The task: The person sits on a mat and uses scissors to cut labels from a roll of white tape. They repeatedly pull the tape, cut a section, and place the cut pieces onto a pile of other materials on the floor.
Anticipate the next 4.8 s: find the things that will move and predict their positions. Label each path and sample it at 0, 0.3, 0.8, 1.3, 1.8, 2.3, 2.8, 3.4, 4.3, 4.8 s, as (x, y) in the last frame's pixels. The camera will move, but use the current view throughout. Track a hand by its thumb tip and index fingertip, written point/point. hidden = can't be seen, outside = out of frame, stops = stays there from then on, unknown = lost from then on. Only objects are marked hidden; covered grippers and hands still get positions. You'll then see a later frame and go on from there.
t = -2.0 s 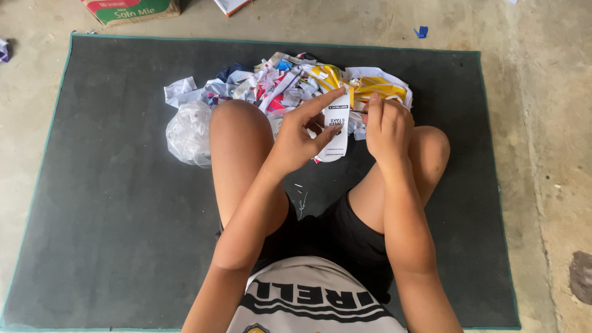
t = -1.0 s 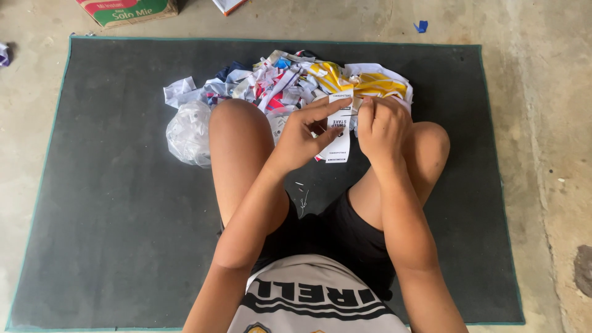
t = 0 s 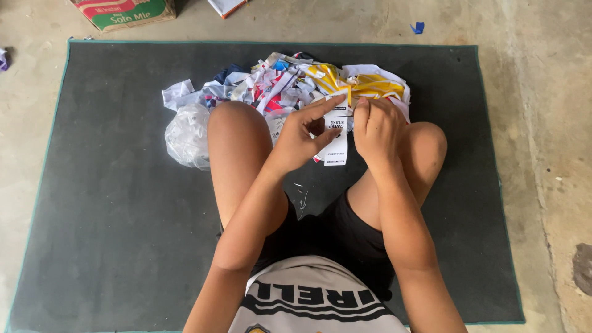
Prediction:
small thread snip scissors: (352, 114) (352, 114) (351, 114) (351, 114) (350, 114) (350, 114) (350, 115) (349, 115) (365, 111) (362, 107)
white printed label tape strip: (337, 129) (336, 129) (336, 129) (336, 129) (336, 128) (336, 129) (337, 129) (337, 129) (333, 124) (326, 117)
left hand: (338, 132)/(344, 97) (337, 132)/(344, 98) (339, 132)/(346, 96) (341, 133)/(346, 96) (342, 133)/(347, 95) (341, 133)/(347, 95) (342, 133)/(349, 95) (342, 133)/(349, 96) (333, 132)/(337, 94) (326, 139)/(332, 103)
right hand: (366, 97)/(364, 119) (365, 97)/(363, 119) (363, 97)/(363, 119) (364, 97)/(364, 120) (364, 98)/(363, 119) (362, 98)/(363, 119) (360, 98)/(359, 117) (359, 98)/(360, 119) (377, 88)/(357, 117) (347, 102)/(337, 106)

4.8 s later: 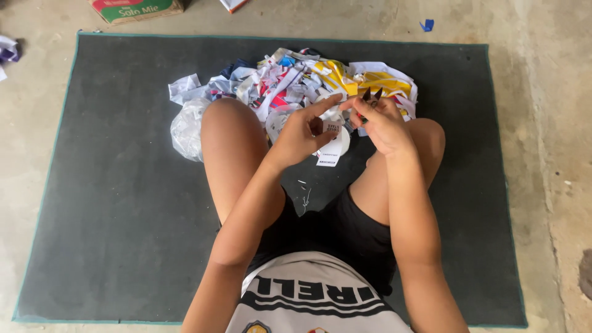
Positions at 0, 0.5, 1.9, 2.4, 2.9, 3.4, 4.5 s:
small thread snip scissors: (369, 104) (404, 99) (392, 118) (363, 154) (364, 142) (374, 88) (367, 83)
white printed label tape strip: (333, 113) (373, 94) (360, 122) (329, 134) (323, 128) (328, 128) (327, 95)
cut white printed label: (329, 146) (288, 149) hidden hidden hidden hidden hidden
left hand: (332, 135)/(340, 99) (290, 135)/(290, 122) (336, 145)/(330, 112) (324, 130)/(320, 97) (325, 130)/(318, 97) (326, 122)/(322, 91) (326, 101)/(326, 57)
right hand: (354, 98)/(344, 102) (397, 78)/(383, 84) (378, 110)/(371, 113) (349, 162)/(342, 158) (346, 146)/(343, 145) (359, 81)/(358, 90) (378, 51)/(355, 81)

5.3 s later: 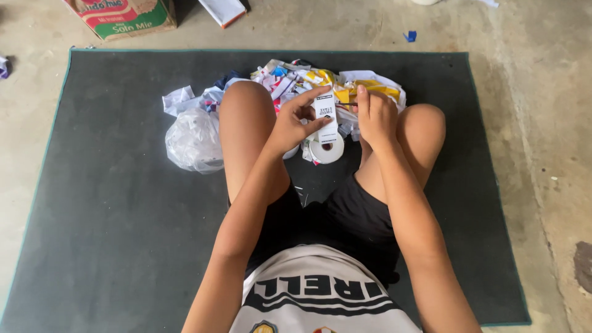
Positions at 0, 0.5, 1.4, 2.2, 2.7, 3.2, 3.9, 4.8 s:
small thread snip scissors: (352, 105) (345, 108) (342, 110) (342, 110) (341, 108) (341, 107) (339, 105) hidden
right hand: (359, 88)/(355, 105) (349, 90)/(350, 111) (345, 92)/(350, 110) stops

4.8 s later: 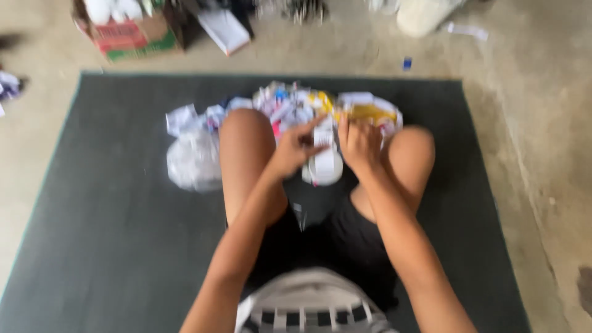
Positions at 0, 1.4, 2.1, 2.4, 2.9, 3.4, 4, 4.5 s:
small thread snip scissors: hidden (334, 135) (334, 136) (332, 137) (355, 129) (354, 127) (356, 129) (388, 120)
white printed label tape strip: (324, 148) (327, 147) (327, 147) (327, 148) (325, 143) (328, 142) (332, 130) (359, 127)
cut white printed label: hidden hidden hidden hidden hidden hidden (326, 158) (319, 146)
left hand: (327, 150)/(324, 117) (331, 150)/(330, 118) (331, 151)/(330, 119) (332, 151)/(331, 119) (329, 147)/(325, 113) (335, 152)/(333, 116) (333, 150)/(330, 115) (321, 138)/(321, 126)
right hand: (342, 117)/(350, 131) (337, 119)/(343, 134) (335, 120)/(341, 136) (334, 122)/(340, 136) (365, 110)/(351, 138) (340, 128)/(342, 134) (337, 131)/(342, 137) (368, 115)/(371, 122)

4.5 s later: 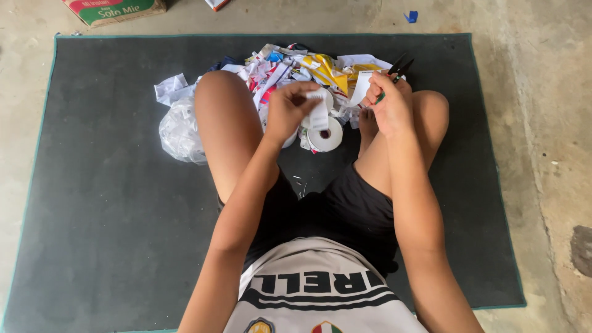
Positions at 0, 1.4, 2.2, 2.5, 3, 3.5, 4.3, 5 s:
small thread snip scissors: (392, 79) (398, 84) (368, 90) (357, 100) (353, 106) (337, 124) (349, 104) (358, 93)
white printed label tape strip: (361, 88) (367, 93) (348, 82) (330, 90) (328, 78) (298, 69) (326, 97) (308, 92)
cut white printed label: (317, 110) (280, 125) hidden hidden hidden hidden hidden hidden
left hand: (320, 101)/(319, 87) (262, 117)/(253, 116) (330, 107)/(321, 85) (323, 81)/(318, 53) (332, 71)/(307, 22) (286, 7)/outside (325, 92)/(318, 63) (310, 93)/(303, 57)
right hand: (371, 73)/(374, 81) (377, 77)/(381, 85) (349, 92)/(357, 100) (337, 107)/(351, 114) (333, 112)/(347, 122) (323, 138)/(328, 139) (328, 112)/(336, 116) (357, 85)/(351, 93)

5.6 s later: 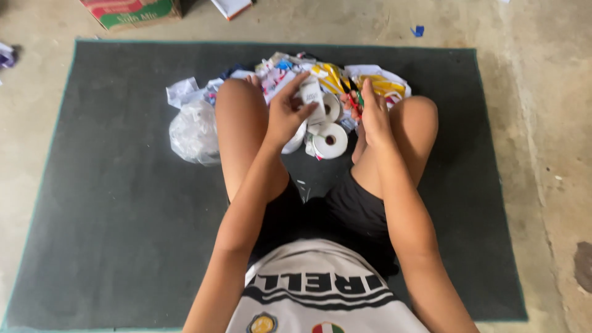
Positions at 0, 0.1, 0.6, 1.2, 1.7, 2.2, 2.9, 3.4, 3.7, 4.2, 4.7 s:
small thread snip scissors: (357, 98) (357, 98) (340, 109) (340, 103) (340, 105) stops
white printed label tape strip: (313, 98) (318, 105) (314, 104) (316, 103) (317, 116) (321, 117) stops
left hand: (313, 105)/(305, 73) (320, 106)/(311, 72) (317, 109)/(310, 74) (317, 112)/(309, 75) (321, 115)/(322, 90) (327, 119)/(328, 94) stops
right hand: (367, 81)/(344, 95) (368, 82)/(346, 99) (348, 88)/(334, 118) (347, 82)/(346, 113) (345, 89)/(345, 113) (339, 93)/(341, 113) stops

